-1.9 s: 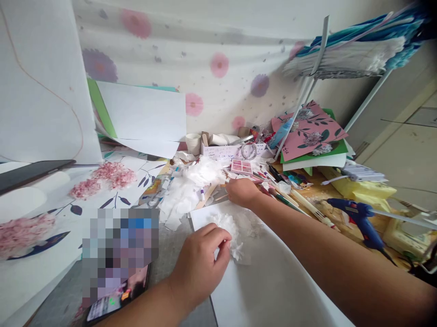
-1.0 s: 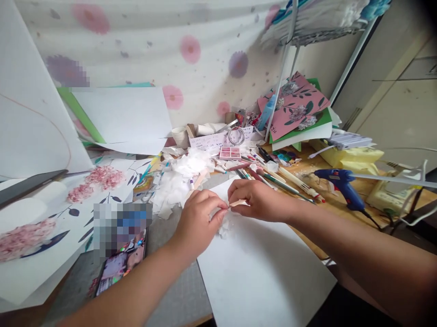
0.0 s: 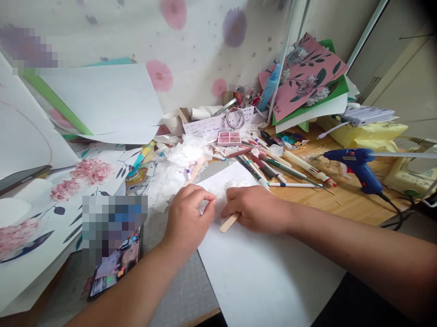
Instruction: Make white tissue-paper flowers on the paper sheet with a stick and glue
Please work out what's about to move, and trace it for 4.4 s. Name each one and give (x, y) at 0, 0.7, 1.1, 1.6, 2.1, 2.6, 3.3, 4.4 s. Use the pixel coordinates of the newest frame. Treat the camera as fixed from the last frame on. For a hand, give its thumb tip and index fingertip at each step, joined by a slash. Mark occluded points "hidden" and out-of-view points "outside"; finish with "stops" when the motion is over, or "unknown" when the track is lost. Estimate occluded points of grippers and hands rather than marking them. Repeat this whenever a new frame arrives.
wooden craft stick: (230, 222) (235, 217) (237, 262) (243, 182) (233, 190) (245, 182) (241, 186) (250, 176)
left hand: (209, 201)/(214, 203) (212, 205)/(218, 208) (216, 214)/(222, 218) (218, 214)/(223, 219) (218, 214)/(223, 219) (218, 215)/(225, 219) (223, 219)/(234, 219) (212, 208)/(219, 209)
right hand: (237, 216)/(224, 221) (241, 211)/(225, 221) (238, 239)/(230, 242) (230, 187)/(236, 195) (224, 196)/(232, 212) (233, 185)/(238, 197) (230, 189)/(237, 201) (240, 177)/(247, 190)

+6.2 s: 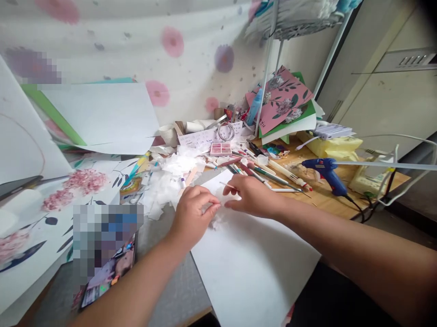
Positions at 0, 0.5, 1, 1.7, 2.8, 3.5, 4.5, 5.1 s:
wooden craft stick: (227, 185) (237, 182) (229, 191) (244, 163) (216, 152) (237, 191) (247, 190) (238, 192)
left hand: (215, 202)/(218, 206) (217, 211)/(219, 215) (217, 212)/(218, 217) (214, 212)/(219, 216) (198, 202)/(199, 190) (223, 205)/(225, 197) (222, 209)/(224, 215) (219, 207)/(222, 210)
right hand: (229, 201)/(228, 199) (229, 180)/(233, 192) (223, 191)/(228, 202) (232, 160)/(234, 172) (210, 171)/(213, 172) (242, 198)/(240, 203) (236, 194)/(239, 200) (229, 199)/(231, 204)

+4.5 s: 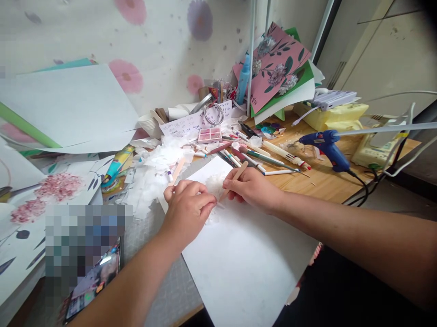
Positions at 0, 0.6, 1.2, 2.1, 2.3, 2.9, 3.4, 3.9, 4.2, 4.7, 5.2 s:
wooden craft stick: (236, 177) (227, 181) (227, 160) (202, 149) (198, 147) (236, 177) (257, 175) (239, 199) (238, 197) (246, 196) (238, 201)
small white tissue piece: hidden hidden hidden hidden (193, 168) (194, 200) (219, 210) (220, 212) (219, 213) (217, 214) (216, 216)
small white tissue piece: hidden hidden hidden hidden hidden (226, 197) (234, 199) stops
left hand: (211, 201)/(214, 207) (207, 199)/(211, 201) (212, 235)/(223, 233) (205, 230)/(208, 231) (183, 207)/(187, 200) (190, 197)/(191, 201) (212, 210)/(213, 216) (208, 212)/(211, 217) (205, 216)/(216, 218) (203, 215)/(217, 210) (215, 225)/(215, 223)
right hand: (224, 184)/(228, 190) (218, 189)/(220, 195) (217, 149)/(218, 165) (189, 158)/(192, 154) (194, 164)/(200, 166) (236, 201)/(240, 202) (242, 163)/(243, 185) (233, 200)/(231, 211) (231, 198)/(229, 211) (235, 194)/(233, 208) (231, 200)/(233, 215)

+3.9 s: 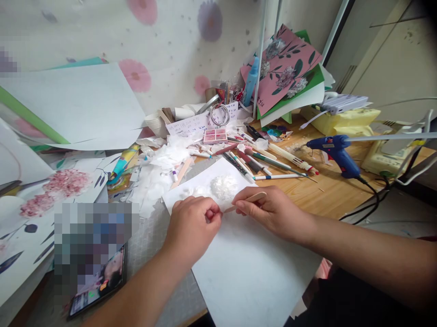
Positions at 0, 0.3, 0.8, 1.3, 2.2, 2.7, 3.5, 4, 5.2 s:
wooden craft stick: (246, 202) (245, 200) (254, 200) (245, 204) (247, 208) (248, 210) (238, 209) (255, 218) (247, 218)
small white tissue piece: (225, 214) (224, 215) (223, 216) (221, 219) (214, 212) (214, 212) hidden hidden hidden
small white tissue piece: (241, 202) (241, 202) (241, 202) (241, 202) (241, 202) (241, 202) (223, 229) (220, 224) (218, 222)
left hand: (213, 214)/(216, 219) (210, 218)/(220, 220) (208, 216)/(223, 212) (219, 227)/(220, 225) (207, 227)/(208, 237) (206, 228)/(209, 237) (214, 229)/(214, 236) (208, 219)/(208, 226) (207, 224)/(213, 224)
right hand: (239, 203)/(237, 214) (237, 200)/(235, 214) (243, 197)/(240, 212) (237, 203)/(239, 218) (260, 183)/(265, 195) (258, 201)/(256, 208) (237, 224)/(238, 229) (240, 222)/(236, 227) (234, 221)/(228, 223)

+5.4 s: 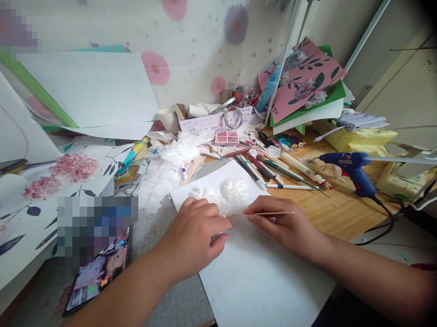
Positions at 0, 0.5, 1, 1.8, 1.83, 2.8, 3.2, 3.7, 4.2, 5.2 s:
wooden craft stick: (268, 213) (263, 207) (263, 226) (263, 232) (262, 232) (266, 221) (270, 208) (281, 196) (194, 166) (202, 155)
left hand: (222, 233)/(226, 235) (219, 228)/(217, 236) (219, 229)/(217, 234) (214, 224)/(214, 232) (214, 224)/(213, 232) (211, 223)/(210, 231) (209, 224)/(210, 231) (224, 230)/(225, 232) (229, 238)/(226, 245) (173, 174)/(177, 178)
right hand: (250, 216)/(246, 219) (252, 212)/(248, 215) (247, 230)/(241, 232) (248, 233)/(240, 234) (247, 234)/(238, 234) (249, 222)/(243, 223) (252, 212)/(247, 213) (263, 199)/(255, 199) (198, 171)/(193, 164) (179, 167)/(191, 158)

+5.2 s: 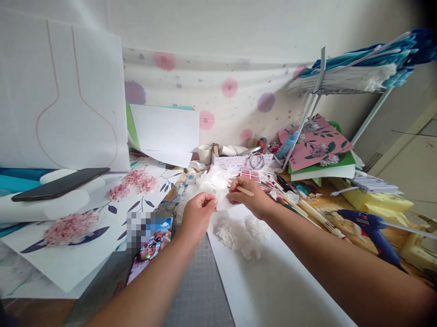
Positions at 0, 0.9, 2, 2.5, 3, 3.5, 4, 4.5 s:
wooden craft stick: (244, 191) (247, 193) (295, 254) (295, 253) (315, 256) (291, 269) (302, 256) (291, 260)
small white tissue piece: (223, 199) (224, 201) (257, 235) (265, 248) (261, 253) (261, 259) (258, 256) (256, 258)
left hand: (218, 200)/(218, 203) (225, 205)/(218, 214) (251, 234)/(248, 237) (260, 246)/(258, 249) (248, 247)/(250, 253) (252, 255)/(254, 262) (253, 269)/(256, 276) (248, 264)/(247, 265)
right hand: (227, 196)/(233, 190) (231, 197)/(238, 193) (278, 250)/(268, 245) (276, 253)/(274, 257) (291, 251)/(291, 255) (274, 261)/(270, 265) (283, 251)/(282, 255) (277, 256)/(274, 260)

